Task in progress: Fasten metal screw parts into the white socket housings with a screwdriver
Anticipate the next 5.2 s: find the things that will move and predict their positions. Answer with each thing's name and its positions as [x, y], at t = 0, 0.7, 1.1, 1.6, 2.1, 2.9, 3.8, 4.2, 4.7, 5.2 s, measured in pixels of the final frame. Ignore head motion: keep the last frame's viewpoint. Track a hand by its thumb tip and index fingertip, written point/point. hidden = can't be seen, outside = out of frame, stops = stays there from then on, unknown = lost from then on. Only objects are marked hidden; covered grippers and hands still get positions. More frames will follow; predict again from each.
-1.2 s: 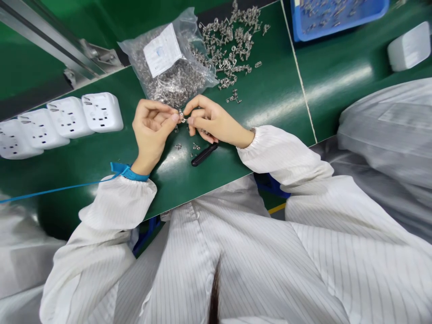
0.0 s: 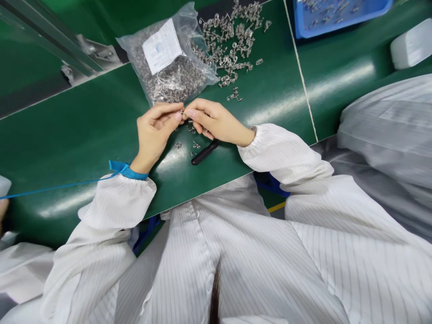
left hand: [183, 118]/[182, 108] [184, 118]/[181, 109] [188, 124]/[180, 107] [186, 123]/[181, 111] [185, 122]/[164, 118] [185, 119]/[166, 117] [188, 126]/[176, 103] [183, 120]/[184, 117] [181, 114]/[180, 113] [186, 120]/[184, 118]
right hand: [183, 110]/[187, 120] [182, 109]/[187, 123] [184, 104]/[192, 124] [183, 109]/[186, 123] [181, 109]/[186, 120] [181, 111]/[187, 121] [184, 100]/[188, 119] [184, 106]/[189, 123] [182, 113]/[185, 119] [185, 115]/[187, 124]

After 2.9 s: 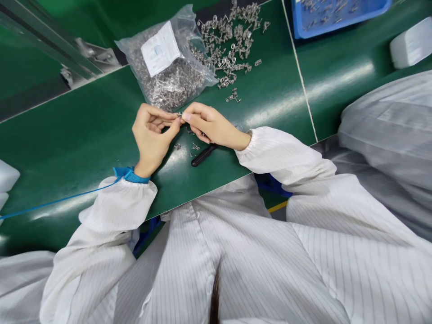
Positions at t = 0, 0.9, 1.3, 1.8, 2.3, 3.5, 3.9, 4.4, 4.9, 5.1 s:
left hand: [184, 119]/[165, 118] [187, 127]/[175, 104] [182, 120]/[183, 117] [180, 115]/[178, 114] [185, 120]/[183, 118] [185, 120]/[179, 114] [181, 116]/[179, 107] [180, 118]/[176, 114] [188, 125]/[179, 109] [187, 124]/[185, 110]
right hand: [180, 112]/[186, 121] [183, 101]/[187, 120] [182, 107]/[188, 124] [181, 114]/[184, 119] [184, 116]/[186, 124] [197, 118]/[187, 119] [196, 105]/[194, 102] [193, 119]/[190, 117] [191, 119]/[190, 118] [189, 118]/[188, 115]

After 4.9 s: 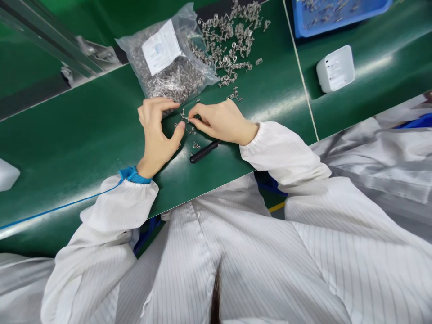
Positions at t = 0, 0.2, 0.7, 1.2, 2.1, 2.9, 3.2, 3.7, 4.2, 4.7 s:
handful of small metal screw terminals: hidden [210, 119] [212, 116] [206, 117] [195, 120] [164, 114] [157, 117] [162, 133] [165, 130] [165, 128]
left hand: [189, 125]/[181, 108] [189, 124]/[186, 109] [185, 118]/[178, 109] [193, 128]/[180, 115] [202, 138]/[194, 115] [169, 114]/[161, 107] [148, 106]/[154, 110] [174, 117]/[159, 120] [190, 123]/[181, 112] [185, 118]/[181, 113]
right hand: [192, 119]/[191, 118] [190, 118]/[189, 115] [190, 115]/[189, 114] [193, 102]/[195, 108] [190, 128]/[179, 112] [195, 117]/[183, 109] [196, 109]/[184, 101] [189, 110]/[190, 107] [188, 122]/[179, 115] [193, 119]/[176, 112]

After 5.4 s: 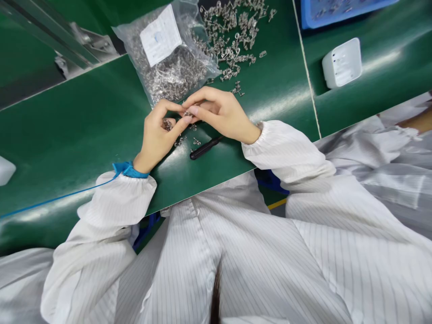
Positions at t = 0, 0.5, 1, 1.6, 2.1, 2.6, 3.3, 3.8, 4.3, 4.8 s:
left hand: [192, 119]/[185, 114] [187, 115]/[179, 112] [189, 116]/[180, 113] [191, 120]/[179, 117] [183, 115]/[183, 108] [185, 115]/[182, 110] [189, 118]/[181, 113] [189, 121]/[185, 118] [183, 119]/[184, 120] [177, 117]/[185, 120]
right hand: [188, 109]/[183, 106] [190, 103]/[190, 95] [196, 101]/[191, 103] [184, 127]/[184, 117] [193, 116]/[186, 111] [193, 112]/[186, 113] [193, 112]/[177, 108] [194, 112]/[185, 110] [194, 111]/[186, 113] [197, 106]/[190, 108]

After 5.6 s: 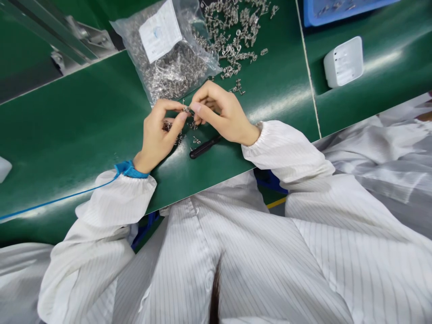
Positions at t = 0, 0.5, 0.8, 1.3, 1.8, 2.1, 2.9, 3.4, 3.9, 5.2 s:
left hand: [185, 114]/[183, 109] [178, 113]/[175, 108] [182, 112]/[177, 110] [188, 116]/[184, 114] [188, 115]/[185, 112] [186, 113]/[183, 112] [191, 120]/[189, 114] [191, 120]/[188, 122] [186, 120]/[185, 123] [183, 117]/[182, 119]
right hand: [192, 105]/[195, 110] [192, 114]/[193, 118] [193, 117]/[195, 123] [192, 118]/[194, 119] [193, 104]/[193, 110] [194, 108]/[191, 111] [189, 115]/[193, 115] [191, 121]/[182, 117] [190, 111]/[192, 117] [189, 99]/[201, 127]

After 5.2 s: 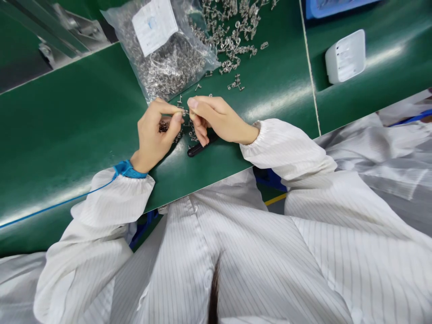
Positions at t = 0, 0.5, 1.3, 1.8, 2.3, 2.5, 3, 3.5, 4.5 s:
handful of small metal screw terminals: [164, 125] [164, 123] [162, 119] [163, 119] [164, 121] [160, 118] [165, 122] [161, 118] [170, 114]
left hand: [180, 113]/[179, 115] [184, 112]/[182, 118] [182, 109]/[179, 108] [186, 111]/[180, 115] [187, 115]/[176, 117] [184, 112]/[173, 113] [188, 115]/[180, 120] [181, 111]/[176, 108] [185, 123]/[175, 101]
right hand: [187, 94]/[200, 123] [185, 98]/[197, 121] [186, 109]/[179, 104] [186, 113]/[179, 110] [186, 118]/[180, 113] [188, 119]/[180, 102] [184, 116]/[189, 114] [193, 105]/[192, 102] [185, 119]/[186, 111]

